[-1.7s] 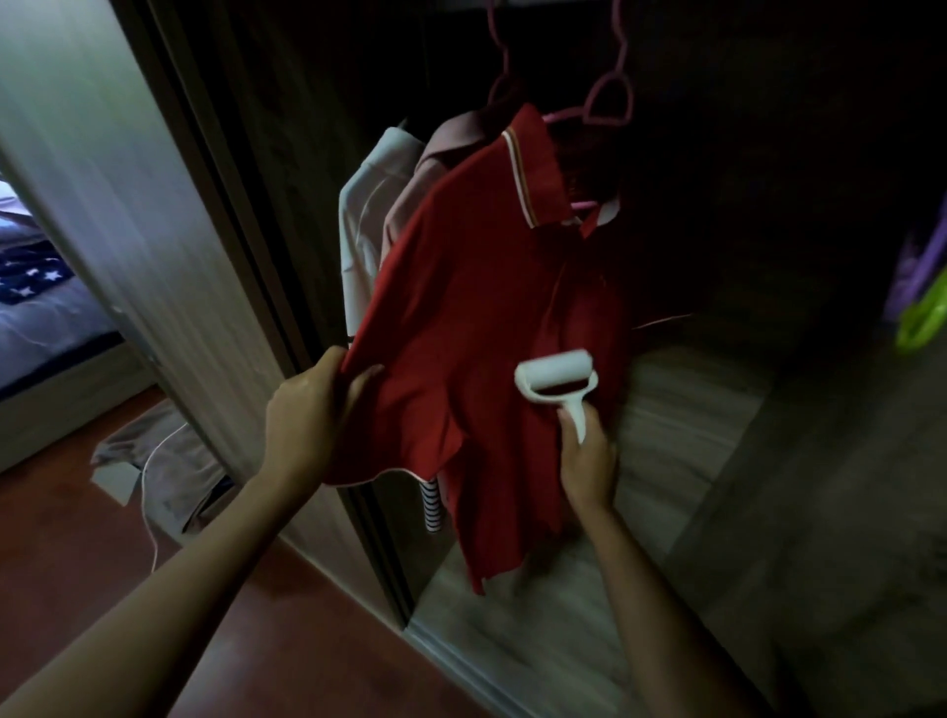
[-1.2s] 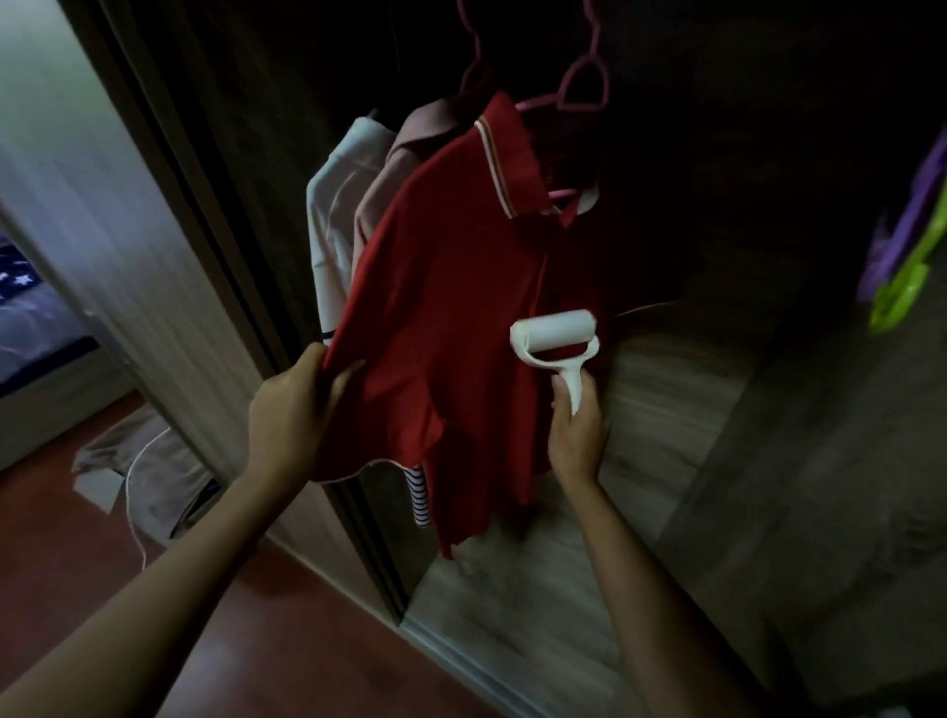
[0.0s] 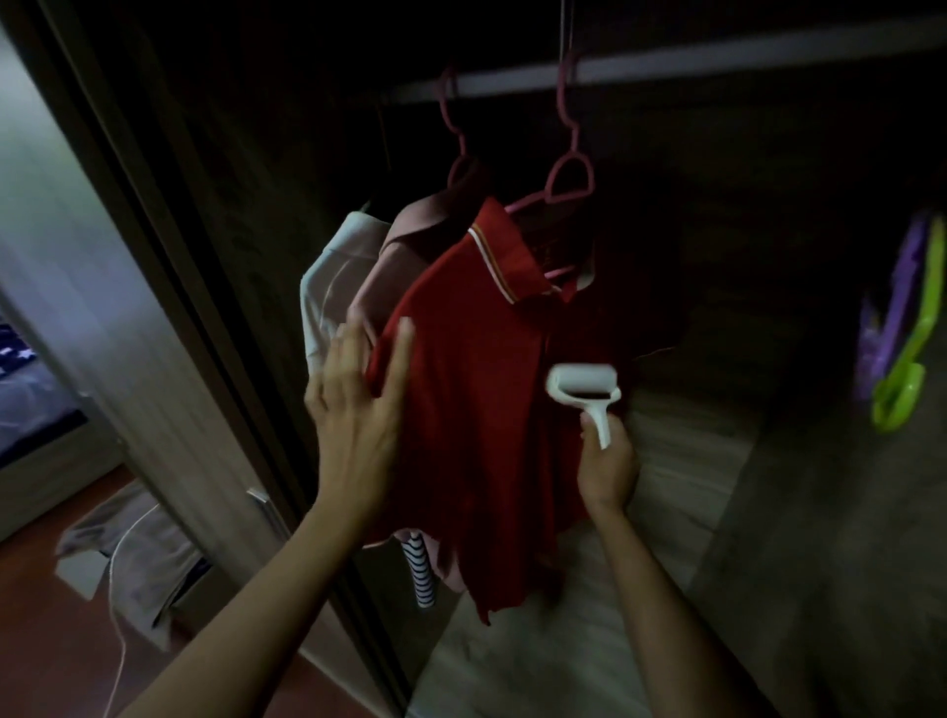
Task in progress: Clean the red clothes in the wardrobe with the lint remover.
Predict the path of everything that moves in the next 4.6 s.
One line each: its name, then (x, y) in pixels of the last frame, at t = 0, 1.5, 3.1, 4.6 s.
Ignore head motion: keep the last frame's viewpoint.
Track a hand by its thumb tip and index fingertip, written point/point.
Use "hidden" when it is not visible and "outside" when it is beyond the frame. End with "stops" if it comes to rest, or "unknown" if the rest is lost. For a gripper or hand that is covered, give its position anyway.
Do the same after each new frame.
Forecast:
white lint roller: (584, 391) (665, 291) (608, 465) outside
red polo shirt with white-trimmed collar: (481, 392) (515, 391) (513, 368) (526, 393)
left hand: (418, 394)/(400, 311) (441, 355)/(455, 278) (453, 392)/(448, 301) (466, 629)/(473, 548)
right hand: (590, 417)/(588, 415) (664, 325)/(661, 324) (609, 493)/(616, 490) outside

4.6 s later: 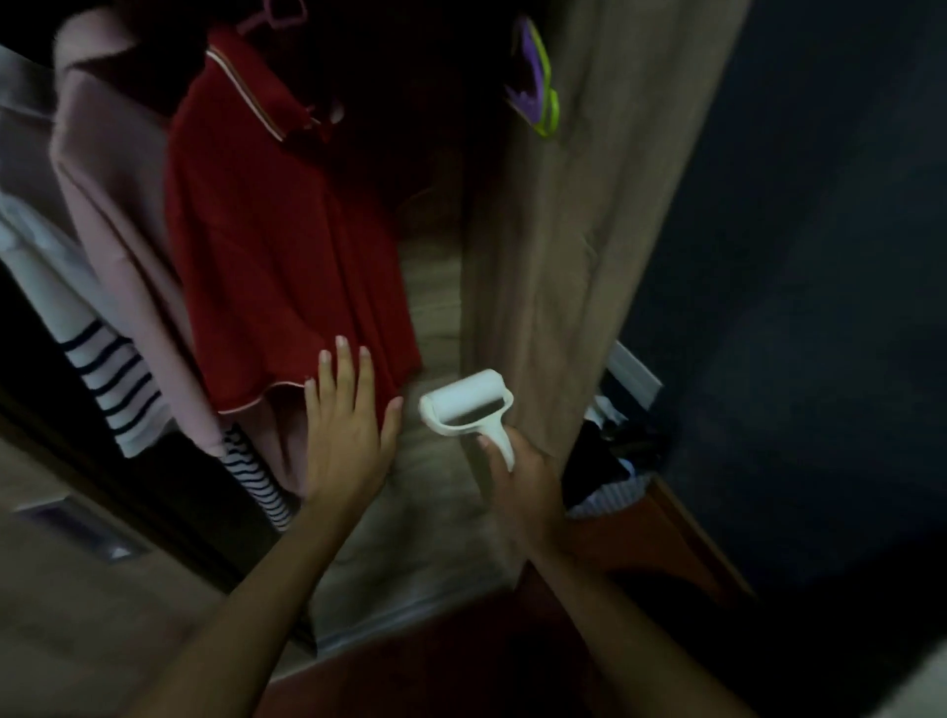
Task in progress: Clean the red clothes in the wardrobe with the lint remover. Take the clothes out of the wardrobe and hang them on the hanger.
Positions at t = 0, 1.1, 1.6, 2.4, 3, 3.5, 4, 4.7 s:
white lint roller: (469, 406) outside outside hidden hidden hidden hidden hidden
left hand: (395, 400)/(359, 359) outside outside (623, 579)/(590, 528) outside outside outside outside
right hand: (488, 434)/(488, 444) outside outside (685, 599)/(674, 543) outside outside outside outside

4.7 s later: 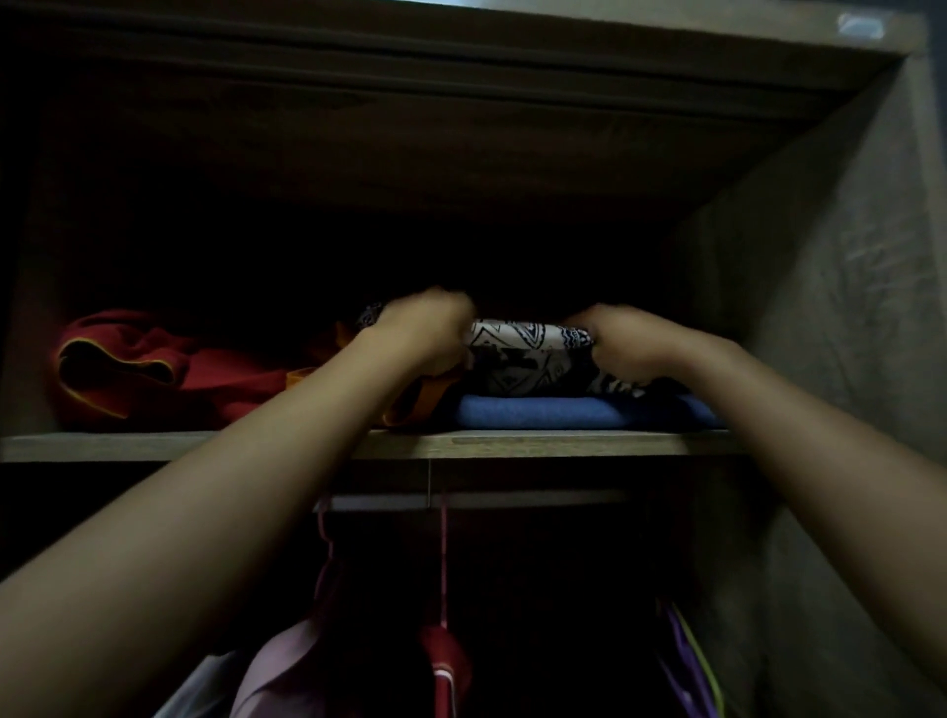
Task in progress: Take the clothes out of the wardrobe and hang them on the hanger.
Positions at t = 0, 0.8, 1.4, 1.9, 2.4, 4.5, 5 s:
black and white patterned garment: (525, 355) (579, 369) (578, 380) (572, 384) (551, 378) (607, 393) (607, 393)
orange shirt: (419, 400) (419, 400) (419, 400) (419, 400) (419, 400) hidden outside
left hand: (466, 349)/(462, 325) (511, 388)/(559, 350) (570, 368)/(536, 361) (532, 364)/(518, 387) (510, 366)/(486, 329) unknown
right hand: (593, 344)/(553, 340) (689, 395)/(598, 359) (588, 368)/(594, 351) (584, 354)/(594, 351) (585, 363)/(590, 343) unknown

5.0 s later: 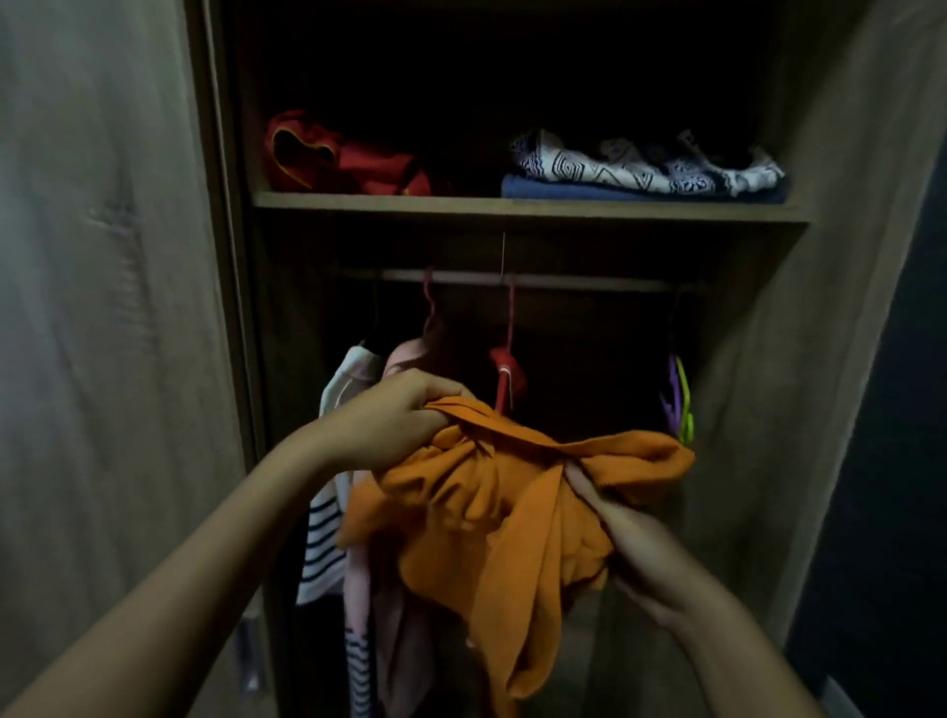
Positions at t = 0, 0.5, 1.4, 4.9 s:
orange shirt: (511, 518) (501, 662) (413, 657) (411, 594)
purple hanger: (672, 397) (672, 397) (672, 397) (642, 403)
left hand: (470, 409)/(495, 428) (448, 491)/(454, 506) (441, 479)/(471, 468) (412, 443)/(420, 460)
right hand: (558, 479)/(554, 465) (568, 612)/(549, 570) (450, 528)/(440, 522) (637, 383)/(630, 382)

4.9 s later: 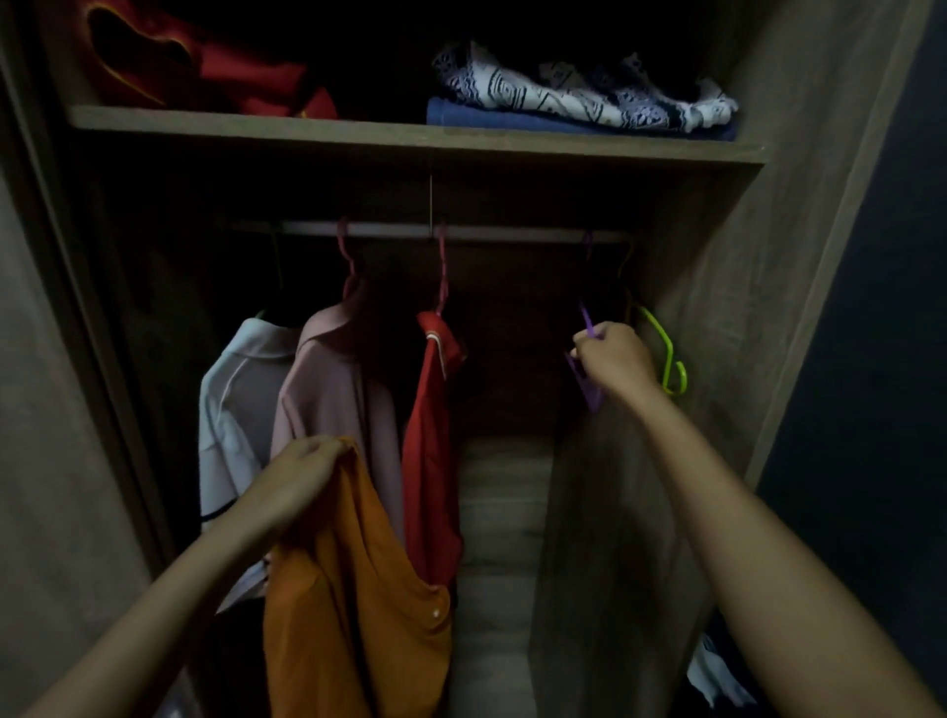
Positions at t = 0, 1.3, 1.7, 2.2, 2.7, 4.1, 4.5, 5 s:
orange shirt: (355, 607) outside outside outside outside outside (487, 676) (537, 603)
purple hanger: (587, 363) (475, 645) (459, 601) (455, 592) (472, 550) (509, 511) (526, 484) (551, 441)
left hand: (341, 432)/(352, 452) (359, 602)/(354, 637) (390, 600)/(381, 635) (373, 577)/(388, 619) (393, 620)/(396, 620) (443, 662)/(414, 678) (446, 597)/(445, 603) (446, 484)/(449, 453)
right hand: (585, 344)/(576, 343) (532, 497)/(508, 561) (503, 518)/(477, 579) (444, 542)/(444, 600) (412, 548)/(406, 579) (454, 558)/(472, 552) (456, 537)/(501, 531) (557, 516)/(546, 506)

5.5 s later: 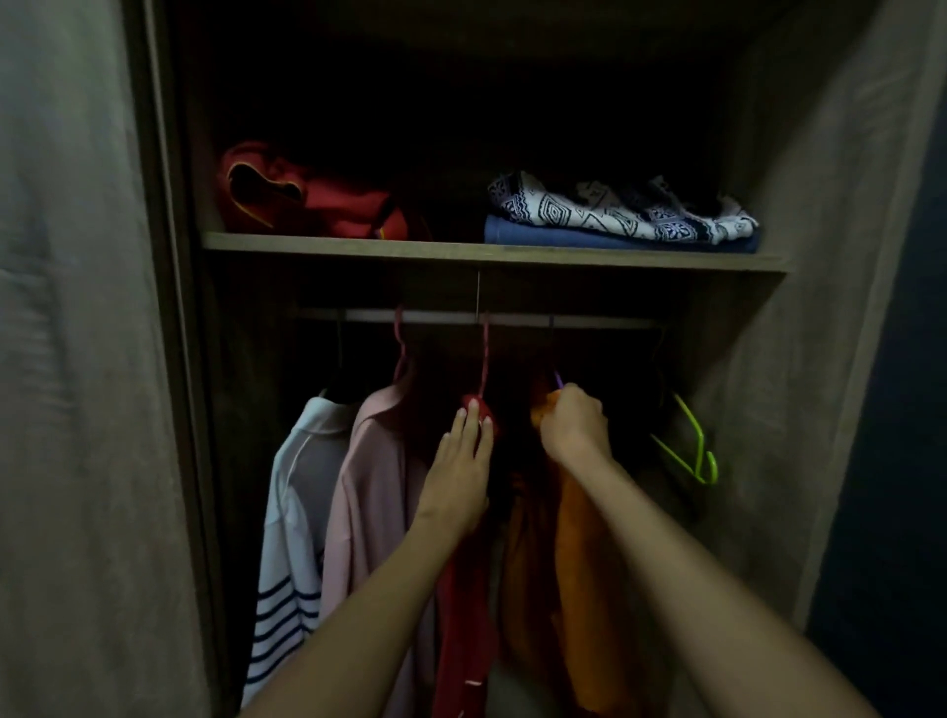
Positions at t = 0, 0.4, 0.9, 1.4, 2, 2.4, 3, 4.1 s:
orange shirt: (570, 570) (530, 574) (523, 578) (554, 485) stops
purple hanger: (558, 376) (531, 374) (537, 398) stops
red shirt with yellow trim: (308, 197) (308, 197) (308, 197) (308, 197) (308, 197) (308, 197) (332, 202) (393, 705)
left hand: (475, 478)/(486, 410) (453, 474)/(471, 410) (466, 482)/(474, 417) (450, 503)/(468, 430) (384, 308)/(382, 267) (326, 201)/(337, 155) (333, 223)/(289, 180) (347, 609)/(385, 555)
right hand: (558, 411)/(562, 399) (531, 406)/(526, 411) (523, 470)/(545, 397) (542, 537)/(562, 466) (446, 295)/(481, 220) (367, 203)/(405, 157) (345, 237)/(360, 202) (458, 647)/(461, 633)

